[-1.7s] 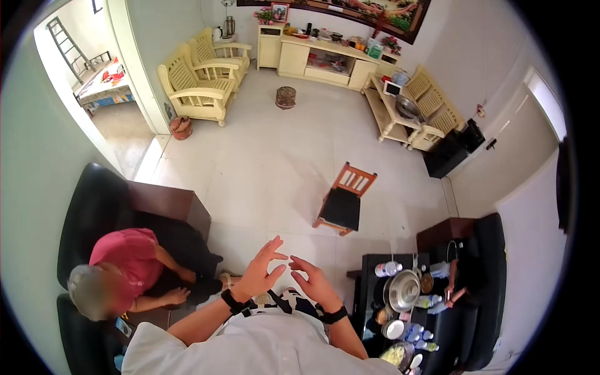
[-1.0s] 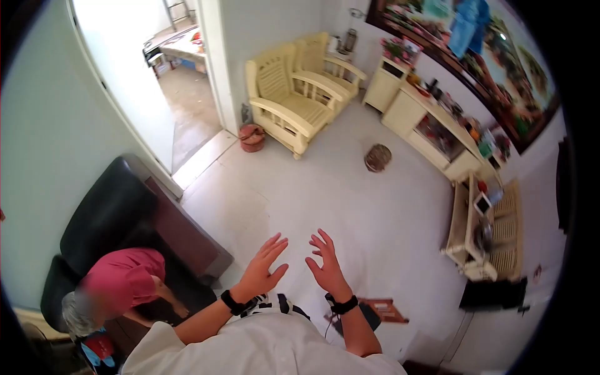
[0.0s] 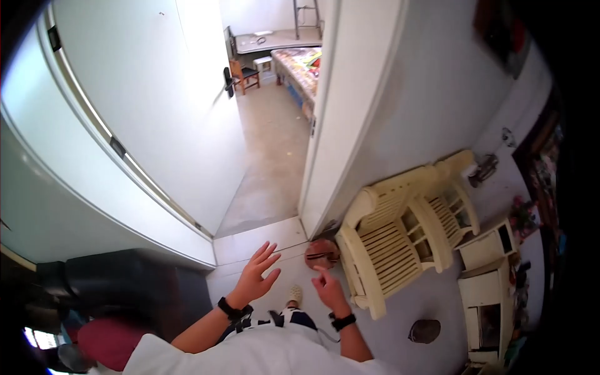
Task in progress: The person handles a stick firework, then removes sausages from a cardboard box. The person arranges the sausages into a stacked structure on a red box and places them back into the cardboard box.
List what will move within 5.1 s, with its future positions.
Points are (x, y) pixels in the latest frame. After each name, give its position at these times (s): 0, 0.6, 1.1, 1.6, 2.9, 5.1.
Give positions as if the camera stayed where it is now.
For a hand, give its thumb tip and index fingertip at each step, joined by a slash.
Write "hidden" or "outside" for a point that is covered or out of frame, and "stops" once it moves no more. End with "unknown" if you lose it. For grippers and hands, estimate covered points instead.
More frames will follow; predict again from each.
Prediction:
left hand: (277, 271)/(280, 251) (226, 135)/(214, 127) (261, 67)/(259, 60) (280, 46)/(279, 44) unknown
right hand: (312, 280)/(315, 269) (250, 139)/(250, 133) (274, 86)/(275, 83) (294, 62)/(294, 62) (318, 58)/(318, 60) (302, 0)/outside

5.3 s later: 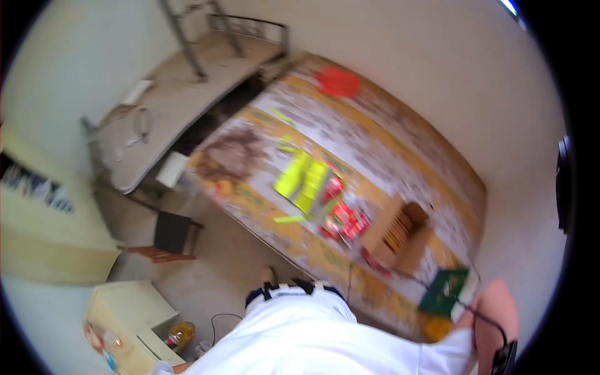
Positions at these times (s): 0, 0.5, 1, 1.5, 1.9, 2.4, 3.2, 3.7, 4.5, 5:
black stick firework rocket: (402, 120) (402, 120) (402, 120) (402, 120) (402, 120) (402, 120) (402, 121) (401, 121) (441, 170) (450, 176)
open red cardboard box: (397, 236) (397, 236) (394, 241) (386, 242) (373, 248) stops

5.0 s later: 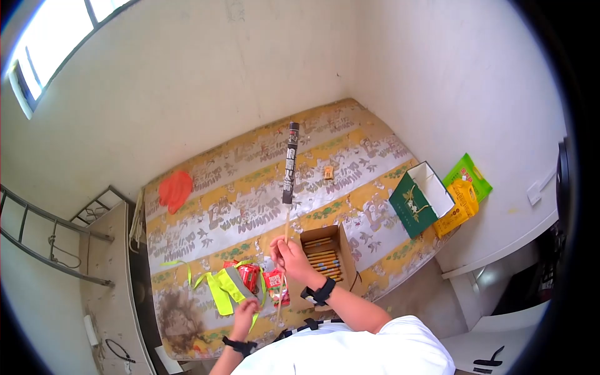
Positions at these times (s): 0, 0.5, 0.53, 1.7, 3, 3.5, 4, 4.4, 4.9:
black stick firework rocket: (290, 176) (263, 200) (261, 206) (275, 260) (283, 251) (287, 258) (282, 278) (286, 292) (312, 297)
left hand: (254, 304)/(257, 300) (248, 230)/(245, 205) (250, 235)/(248, 210) (270, 282)/(266, 267) (271, 272)/(270, 257) (276, 280)/(281, 262) (285, 285)/(290, 266) (295, 300)/(304, 278) (303, 314)/(308, 294)
right hand: (279, 240)/(271, 246) (282, 263)/(277, 262) (283, 264)/(278, 263) (279, 284)/(277, 280) (291, 273)/(290, 268) (284, 289)/(294, 282) (279, 306)/(288, 300) (281, 310)/(285, 300) (294, 318)/(297, 304)

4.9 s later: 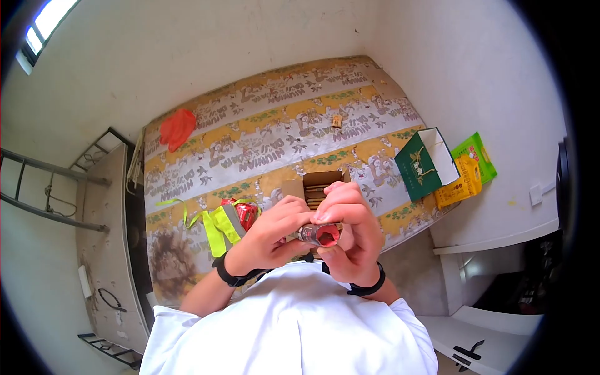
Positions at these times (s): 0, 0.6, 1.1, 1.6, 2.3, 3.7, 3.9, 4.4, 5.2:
black stick firework rocket: (317, 234) (354, 189) (344, 189) (337, 190) (340, 192) (336, 189) (331, 184) (336, 181) (365, 186)
left hand: (313, 244)/(323, 217) (295, 227)/(298, 194) (302, 222)/(304, 208) (297, 215)/(296, 210) (300, 220)/(296, 216) (291, 216)/(290, 212) (286, 212)/(284, 208) (280, 206)/(276, 201) (218, 217)/(214, 194)
right hand: (310, 240)/(319, 217) (410, 157)/(400, 154) (401, 160)/(391, 163) (392, 162)/(383, 161) (394, 164)/(385, 162) (394, 164)/(385, 159) (356, 171)/(346, 163) (330, 186)/(321, 180) (415, 178)/(402, 168)

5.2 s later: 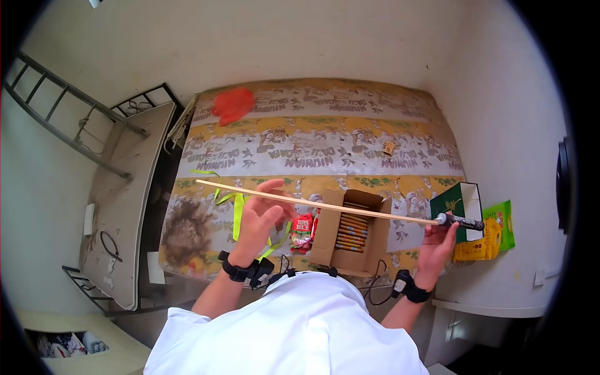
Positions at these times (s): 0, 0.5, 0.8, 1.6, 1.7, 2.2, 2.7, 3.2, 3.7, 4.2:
black stick firework rocket: (412, 219) (428, 224) (450, 214) (379, 180) (317, 172) (261, 218) (251, 219) (251, 212) (240, 193) (330, 59)
left hand: (283, 207)/(283, 182) (255, 196)/(269, 199) (276, 190)/(286, 194) (311, 214)/(313, 201) (314, 216)/(311, 196) (280, 228)/(279, 227) (270, 228)/(267, 230) (272, 224)/(269, 227) (267, 212)/(263, 217) (304, 87)/(295, 85)
right hand: (457, 226)/(448, 213) (465, 231)/(457, 212) (402, 224)/(396, 205) (341, 198)/(340, 198) (319, 200)/(321, 203) (287, 232)/(288, 228) (346, 251)/(344, 250) (339, 265)/(341, 262) (333, 272)/(336, 272) (336, 270)/(336, 269)

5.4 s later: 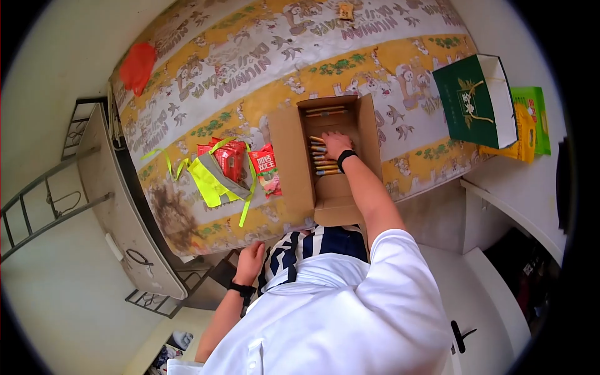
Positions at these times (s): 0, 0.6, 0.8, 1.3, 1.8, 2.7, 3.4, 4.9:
open red cardboard box: (327, 157) (327, 157) (327, 157) (333, 163) (336, 160) (330, 172) stops
bunch of orange sausages: (325, 157) (326, 165) (326, 167) (333, 172) (333, 174) (328, 160) (330, 165) (325, 180)
left hand: (262, 247)/(262, 246) (307, 213)/(307, 210) (324, 199)/(328, 194) (329, 192)/(327, 189) (326, 194)/(319, 185) (313, 209)/(315, 201) (315, 218)/(319, 209) (327, 177)/(328, 170)
right hand: (328, 157)/(326, 138) (334, 171)/(334, 160) (336, 173)/(336, 165) (332, 177)/(340, 174) (331, 177)/(335, 174) (323, 184)/(315, 161) (320, 204)/(323, 208) (327, 173)/(325, 174)

